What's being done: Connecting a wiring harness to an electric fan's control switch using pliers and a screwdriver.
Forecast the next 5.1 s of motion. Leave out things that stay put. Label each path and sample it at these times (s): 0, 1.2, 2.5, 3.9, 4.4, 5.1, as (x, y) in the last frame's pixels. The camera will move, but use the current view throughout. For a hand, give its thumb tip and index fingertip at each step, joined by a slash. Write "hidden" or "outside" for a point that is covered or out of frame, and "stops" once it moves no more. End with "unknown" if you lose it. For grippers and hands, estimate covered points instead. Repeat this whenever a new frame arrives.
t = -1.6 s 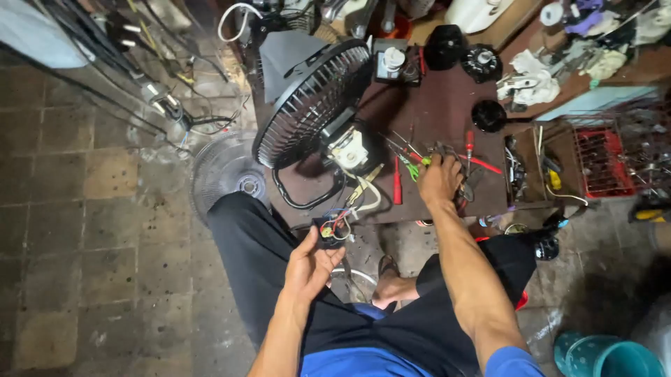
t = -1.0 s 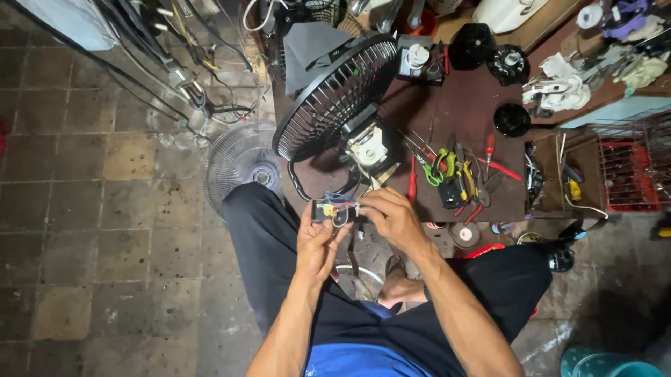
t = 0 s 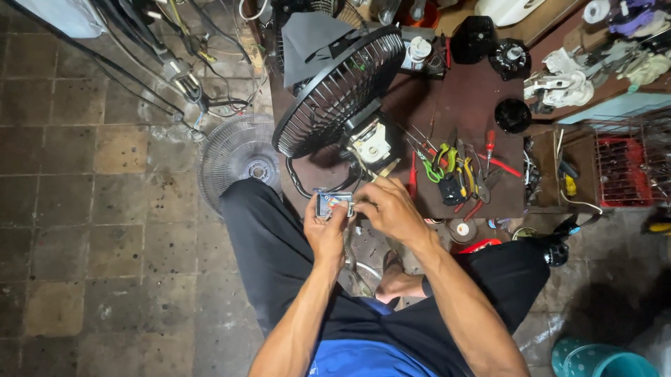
fan control switch housing with wires: (334, 204) (339, 200) (353, 204) (344, 195) (350, 187) (346, 182)
yellow-handled pliers: (468, 176) (468, 176) (468, 176) (432, 216) (397, 238) (402, 220)
left hand: (345, 203)/(319, 193) (349, 197)/(327, 191) (368, 221)/(344, 187) (366, 190)/(346, 184) (374, 184)/(356, 184) (374, 183)/(355, 174)
right hand: (356, 206)/(357, 201) (365, 204)/(363, 193) (381, 207)/(376, 192) (424, 221)/(423, 212) (394, 249)/(394, 241) (397, 227)/(393, 224)

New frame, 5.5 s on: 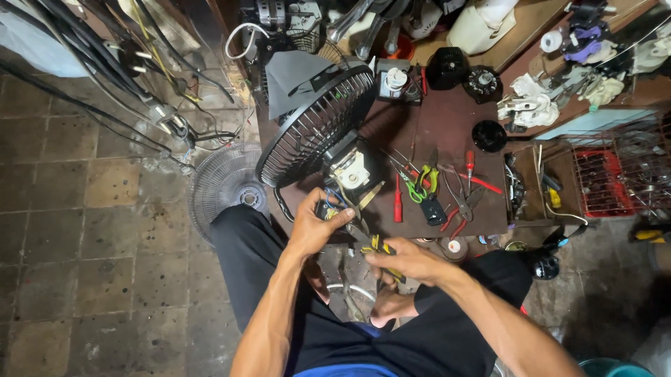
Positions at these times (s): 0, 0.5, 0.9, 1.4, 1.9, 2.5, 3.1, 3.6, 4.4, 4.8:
fan control switch housing with wires: (328, 209) (330, 210) (324, 223) (324, 232) (330, 237) (340, 240) (346, 238) (353, 237) (356, 235) (356, 232)
yellow-handled pliers: (375, 247) (366, 257) (431, 220) (452, 188) (454, 198) stops
left hand: (354, 212)/(335, 203) (352, 208)/(335, 202) (339, 218)/(323, 213) (340, 225)/(322, 224) (346, 231)/(327, 228) (297, 225)/(336, 231) (336, 240)/(343, 233) (342, 251)/(343, 228) (354, 251)/(347, 222) (353, 246)/(349, 233)
right hand: (366, 256)/(375, 272) (358, 267)/(360, 258) (425, 230)/(431, 223) (444, 198)/(460, 191) (350, 223)/(355, 232) (354, 228)/(361, 220) (356, 230)/(362, 220) (361, 227)/(367, 217) (360, 225)/(366, 216) (363, 221)/(367, 214)

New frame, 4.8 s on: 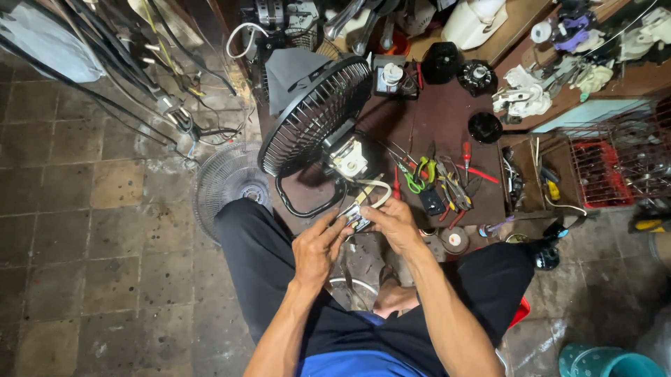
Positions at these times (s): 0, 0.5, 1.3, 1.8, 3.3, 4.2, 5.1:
black plastic switch cover: (432, 200) (432, 200) (432, 200) (432, 200) (433, 201) (405, 222) (408, 239)
left hand: (351, 230)/(347, 218) (350, 245)/(348, 225) (355, 242)/(346, 238) (344, 238)/(329, 227) (356, 228)/(352, 225) stops
right hand: (361, 208)/(365, 201) (359, 211)/(361, 207) (359, 209)/(361, 203) (362, 212)/(364, 203) (426, 215)/(437, 202) (406, 246)/(411, 229) (404, 251)/(415, 233)

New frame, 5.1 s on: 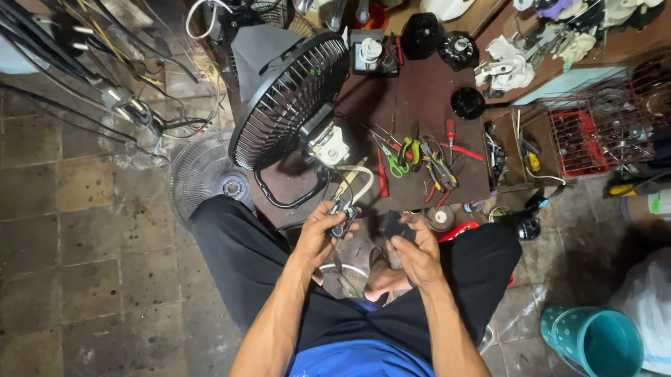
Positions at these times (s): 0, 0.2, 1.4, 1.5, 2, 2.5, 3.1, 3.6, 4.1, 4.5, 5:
fan control switch housing with wires: (342, 218) (341, 216) (340, 216) (339, 216) (351, 211) (356, 203) (355, 206) (356, 207) (355, 207) (353, 207) (348, 210)
black plastic switch cover: (396, 227) (395, 226) (414, 225) (415, 230) (369, 210) (368, 200) (365, 206) (362, 206) (361, 206) (359, 206) (357, 214)
left hand: (344, 215)/(340, 209) (345, 214)/(339, 207) (345, 213)/(339, 207) (345, 213)/(339, 207) (356, 209)/(349, 202) (362, 201)/(360, 183) (357, 205)/(363, 188) (353, 197)/(363, 185) (352, 198)/(361, 187) (351, 199)/(361, 189) (347, 197)/(355, 189)
right hand: (392, 238)/(402, 219) (387, 236)/(408, 215) (407, 243)/(414, 202) (408, 250)/(416, 209) (357, 217)/(374, 206) (364, 209)/(386, 189) (350, 214)/(377, 195) (346, 214)/(374, 193) (343, 219)/(369, 193) (337, 221)/(364, 194) (358, 207)/(361, 204)

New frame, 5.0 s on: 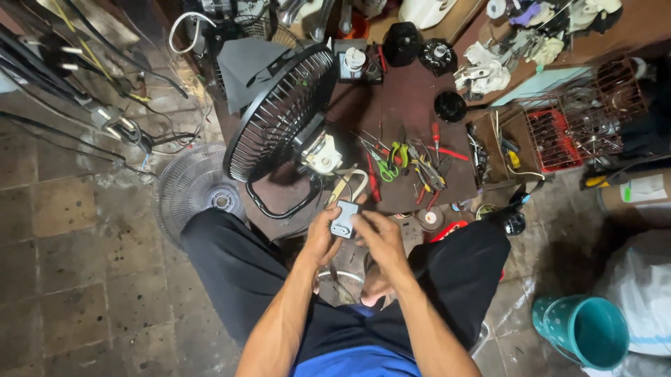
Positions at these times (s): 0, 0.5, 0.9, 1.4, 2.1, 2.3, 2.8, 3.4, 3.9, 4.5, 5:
fan control switch housing with wires: (344, 219) (339, 225) (338, 224) (360, 209) (373, 199) (370, 194) (355, 200) (351, 188) (353, 188) (368, 202) (368, 218)
black plastic switch cover: (354, 223) (344, 219) (343, 222) (367, 208) (380, 200) (376, 193) (355, 195) (350, 183) (354, 184) (371, 197) (370, 213)
left hand: (342, 206)/(349, 198) (337, 208)/(342, 214) (337, 205)/(343, 211) (369, 223)/(367, 191) (380, 211)/(377, 191) (372, 204)/(372, 185) (351, 214)/(345, 194) (358, 207)/(341, 195) (358, 201)/(344, 191) (365, 217)/(359, 203) (360, 228)/(356, 211)
right hand: (353, 216)/(356, 213) (341, 222)/(352, 218) (344, 215)/(351, 219) (379, 194)/(367, 210) (371, 217)/(384, 196) (370, 212)/(380, 197) (362, 213)/(365, 193) (377, 201)/(376, 180) (372, 202)/(371, 194) (362, 223)/(384, 181) (369, 234)/(373, 200)

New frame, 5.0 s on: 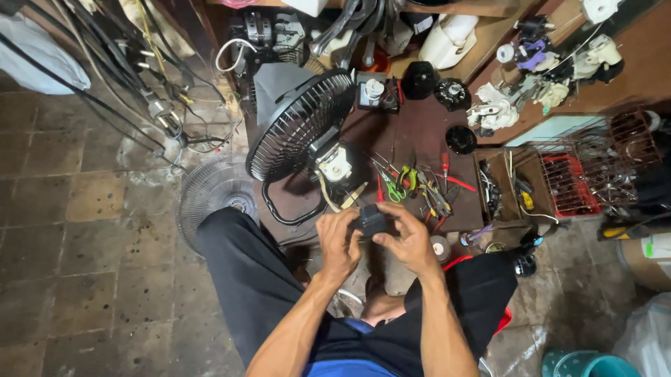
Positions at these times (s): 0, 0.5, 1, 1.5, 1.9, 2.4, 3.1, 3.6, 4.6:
fan control switch housing with wires: (370, 222) (365, 233) (358, 233) (354, 230) (346, 228) (354, 227) (362, 229) (360, 227) (349, 224)
black plastic switch cover: (372, 218) (365, 227) (358, 227) (354, 225) (347, 224) (356, 224) (364, 225) (363, 224) (355, 220)
left hand: (361, 229)/(359, 215) (354, 233)/(358, 222) (345, 238)/(347, 236) (338, 232)/(342, 227) (334, 231)/(331, 227) (349, 233)/(340, 234) (362, 237)/(353, 238) (360, 234)/(349, 232) (362, 233)/(341, 215)
right hand: (369, 238)/(376, 207) (366, 244)/(372, 232) (361, 245)/(363, 240) (354, 242)/(369, 223) (346, 244)/(364, 210) (349, 242)/(371, 208) (360, 248)/(375, 210) (360, 240)/(373, 208) (354, 218)/(359, 209)

